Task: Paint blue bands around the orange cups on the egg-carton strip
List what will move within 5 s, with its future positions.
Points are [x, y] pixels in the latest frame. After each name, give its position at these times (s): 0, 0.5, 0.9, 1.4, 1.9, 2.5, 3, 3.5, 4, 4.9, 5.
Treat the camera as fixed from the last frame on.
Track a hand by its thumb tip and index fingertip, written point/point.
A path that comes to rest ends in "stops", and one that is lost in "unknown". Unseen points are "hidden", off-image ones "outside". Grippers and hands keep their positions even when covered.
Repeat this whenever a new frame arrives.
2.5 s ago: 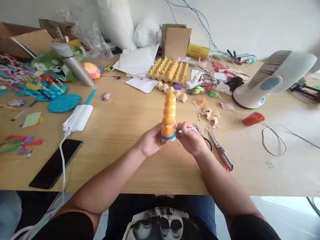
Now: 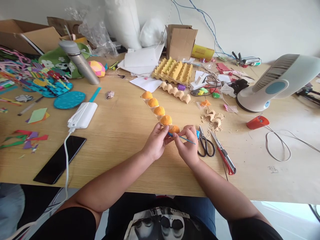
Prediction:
orange egg-carton strip with blue band: [159, 113] [159, 112] [159, 112] [160, 114] [162, 115] [168, 114] [169, 117] [174, 116] stops
left hand: [171, 124]/[168, 125] [171, 124]/[167, 124] [170, 123]/[167, 123] [167, 121]/[166, 123] [168, 122]/[167, 124] [163, 120]/[166, 122] [165, 120]/[167, 125] [170, 122]/[171, 128] [172, 126]/[170, 131] stops
right hand: [174, 133]/[178, 139] [174, 134]/[177, 140] [173, 135]/[176, 140] [173, 134]/[177, 138] [173, 134]/[177, 139] [176, 128]/[172, 134] [174, 131]/[172, 133] [178, 127]/[177, 129] [178, 128]/[177, 130] [175, 131]/[174, 131] [174, 131]/[173, 131]

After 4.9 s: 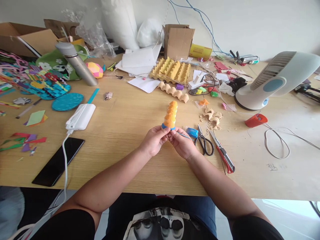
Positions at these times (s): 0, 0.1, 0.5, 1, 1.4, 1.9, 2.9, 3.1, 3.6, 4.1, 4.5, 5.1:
left hand: [170, 127]/[169, 130] [170, 127]/[169, 130] [173, 129]/[170, 131] [171, 126]/[172, 130] [170, 127]/[172, 131] [168, 124]/[170, 129] [164, 126]/[166, 128] stops
right hand: [172, 131]/[172, 131] [172, 131]/[171, 131] [174, 129]/[172, 132] [175, 125]/[173, 131] [176, 126]/[174, 131] [174, 129]/[173, 132] [174, 126]/[175, 131] [175, 125]/[175, 129] [175, 124]/[175, 131] [172, 128]/[173, 133] stops

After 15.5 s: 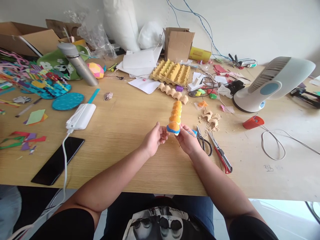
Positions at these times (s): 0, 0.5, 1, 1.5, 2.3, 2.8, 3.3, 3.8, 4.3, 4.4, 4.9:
orange egg-carton strip with blue band: [175, 118] [170, 122] [168, 125] [168, 128] stops
thin blue craft tool: [188, 132] [184, 133] [181, 137] [185, 136] [183, 133] [180, 137] [179, 139] [179, 139] [179, 139] [178, 137] [186, 145]
blue clay in clear wrapper: [194, 133] [194, 133] [194, 133] [188, 131] [180, 129] [177, 132] [177, 133] [176, 134] [177, 134] [177, 131] [172, 129]
left hand: [163, 120]/[167, 130] [164, 125]/[163, 119] [165, 132]/[163, 124] [160, 135]/[162, 129] [165, 125]/[168, 126] [166, 127]/[168, 131] [166, 127]/[168, 130] [166, 129]/[167, 135] [168, 129]/[170, 133] [169, 128]/[169, 131] [174, 133]/[169, 136]
right hand: [179, 124]/[178, 127] [172, 127]/[172, 132] [173, 134]/[173, 139] [179, 130]/[178, 133] [173, 132]/[177, 122] [168, 136]/[172, 123] [168, 137]/[171, 124] [167, 140]/[170, 125] [168, 139]/[170, 124] [168, 137]/[172, 121] [172, 135]/[175, 139]

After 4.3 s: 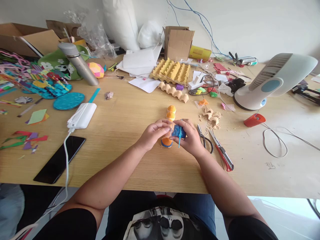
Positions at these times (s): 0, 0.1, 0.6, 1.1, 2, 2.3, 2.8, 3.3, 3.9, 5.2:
thin blue craft tool: [179, 137] [179, 135] [187, 143] [188, 139] [184, 142] [183, 143] [185, 144] [186, 139] stops
blue clay in clear wrapper: [178, 131] [177, 129] [173, 127] [171, 127] [173, 124] [174, 125] [174, 125] [176, 129] stops
left hand: [169, 127]/[170, 131] [169, 126]/[170, 130] [175, 131]/[170, 134] [176, 133]/[172, 135] [170, 131]/[172, 133] [169, 131]/[170, 134] [166, 127]/[164, 131] [169, 127]/[166, 127] [173, 129]/[173, 128] [169, 128]/[169, 127]
right hand: [168, 137]/[171, 122] [168, 135]/[172, 119] [173, 133]/[176, 137] [174, 130]/[175, 138] [170, 132]/[176, 138] [173, 131]/[176, 139] [173, 131]/[173, 133] [170, 135]/[173, 124] [172, 132]/[174, 128] [172, 132]/[172, 131]

